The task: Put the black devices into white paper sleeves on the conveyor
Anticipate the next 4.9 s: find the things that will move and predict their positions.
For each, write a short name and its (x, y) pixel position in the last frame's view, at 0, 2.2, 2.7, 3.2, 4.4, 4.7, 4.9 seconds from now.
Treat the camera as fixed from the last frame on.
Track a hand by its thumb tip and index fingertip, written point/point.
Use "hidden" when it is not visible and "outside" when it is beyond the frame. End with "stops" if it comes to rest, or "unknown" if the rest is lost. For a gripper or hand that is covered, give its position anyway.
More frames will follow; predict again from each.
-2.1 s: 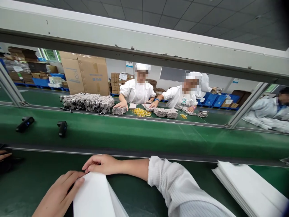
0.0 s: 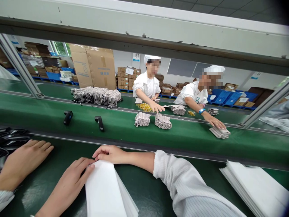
black handheld device: (99, 123) (99, 123) (99, 123) (99, 123) (97, 141) (85, 152) (80, 158)
white paper sleeve: (104, 192) (104, 192) (104, 192) (104, 192) (104, 192) (104, 192) outside
right hand: (97, 158)/(92, 158) (98, 158)/(95, 157) (97, 158)/(94, 158) (97, 158)/(94, 158) (110, 128)/(115, 120) (101, 137)/(106, 125) (94, 146)/(98, 135)

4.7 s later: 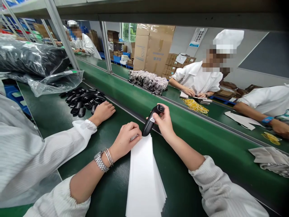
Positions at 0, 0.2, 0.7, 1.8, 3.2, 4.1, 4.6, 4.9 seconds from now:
black handheld device: (151, 121) (146, 123) (140, 129) hidden hidden hidden hidden hidden
black handheld device: (167, 100) (167, 100) (167, 100) (181, 123) hidden hidden hidden hidden
white paper sleeve: (142, 178) (140, 178) (137, 180) (269, 154) stops
left hand: (140, 136)/(141, 138) (141, 136)/(141, 139) (139, 133)/(139, 136) (137, 131)/(138, 135) (134, 127)/(134, 130) (135, 129)/(135, 133) stops
right hand: (154, 113)/(158, 105) (147, 119)/(149, 111) (141, 125)/(137, 123) (177, 116)/(178, 113) (166, 114)/(164, 110) (151, 125)/(147, 127) stops

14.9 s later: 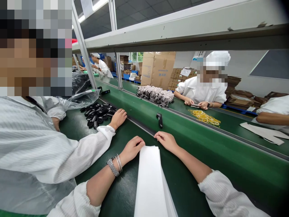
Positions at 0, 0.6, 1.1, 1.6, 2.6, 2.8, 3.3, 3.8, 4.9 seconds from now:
black handheld device: (160, 120) (167, 122) (170, 118) (154, 128) hidden hidden hidden hidden hidden
white paper sleeve: (149, 182) (149, 182) (149, 182) (152, 182) (140, 172) (161, 141) (265, 170) stops
left hand: (144, 142)/(145, 147) (148, 147)/(145, 147) (144, 142)/(146, 143) (147, 143)/(148, 145) (140, 136)/(139, 139) (138, 134)/(138, 137) (142, 139)/(142, 141) stops
right hand: (158, 136)/(155, 138) (167, 127)/(166, 123) (169, 123)/(173, 116) (150, 134)/(159, 117) (144, 143)/(146, 148) (162, 121)/(160, 123) (171, 124)/(168, 122) (158, 133)/(155, 135) (158, 134)/(154, 136)

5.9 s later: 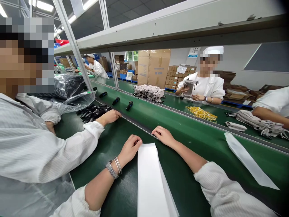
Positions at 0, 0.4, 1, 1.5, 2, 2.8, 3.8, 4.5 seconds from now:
black handheld device: (130, 105) (130, 105) (130, 105) (130, 105) (130, 105) (130, 105) (152, 126) (143, 133)
white paper sleeve: (150, 180) (150, 180) (150, 180) (150, 180) (150, 180) (150, 180) (150, 180) (145, 184)
right hand: (155, 133)/(152, 135) (155, 133)/(152, 135) (156, 134)/(152, 136) (156, 133)/(152, 135) (156, 133)/(152, 135) (156, 133)/(153, 134) (152, 129)/(162, 115) (146, 135)/(147, 125)

